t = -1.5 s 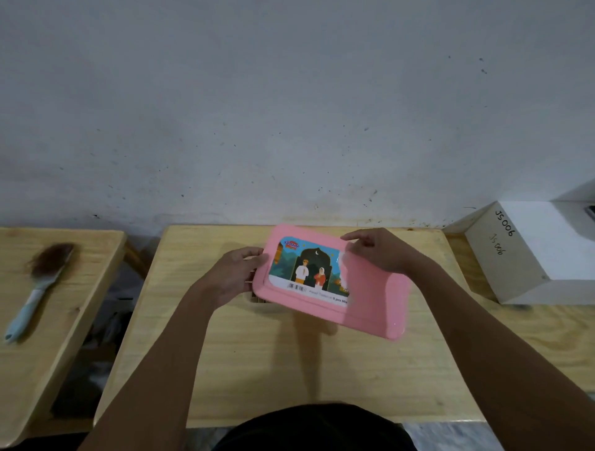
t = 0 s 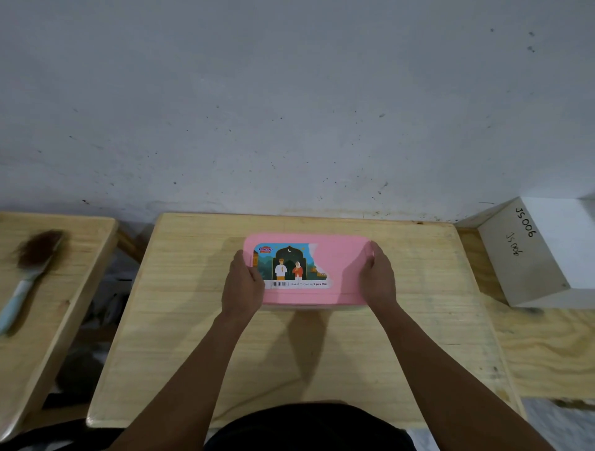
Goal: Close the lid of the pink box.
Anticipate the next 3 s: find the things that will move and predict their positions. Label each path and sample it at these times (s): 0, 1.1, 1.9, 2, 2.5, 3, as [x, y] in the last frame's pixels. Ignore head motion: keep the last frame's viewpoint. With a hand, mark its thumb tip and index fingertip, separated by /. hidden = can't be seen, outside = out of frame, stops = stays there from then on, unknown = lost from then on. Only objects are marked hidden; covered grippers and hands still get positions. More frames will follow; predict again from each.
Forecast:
pink lid with picture label: [310, 269] [307, 272] [308, 273] [307, 273] [320, 237] [320, 230]
plastic box base: [308, 307] hidden [307, 309] [306, 309] [319, 271] [319, 264]
left hand: [249, 267]/[247, 256] [269, 265]/[257, 242] [259, 259]/[239, 255] [257, 258]/[255, 274] [271, 223]/[269, 237] [274, 217]/[273, 237]
right hand: [378, 262]/[367, 253] [348, 258]/[355, 244] [354, 260]/[357, 257] [355, 263]/[352, 266] [365, 230]/[362, 231] [364, 220]/[362, 227]

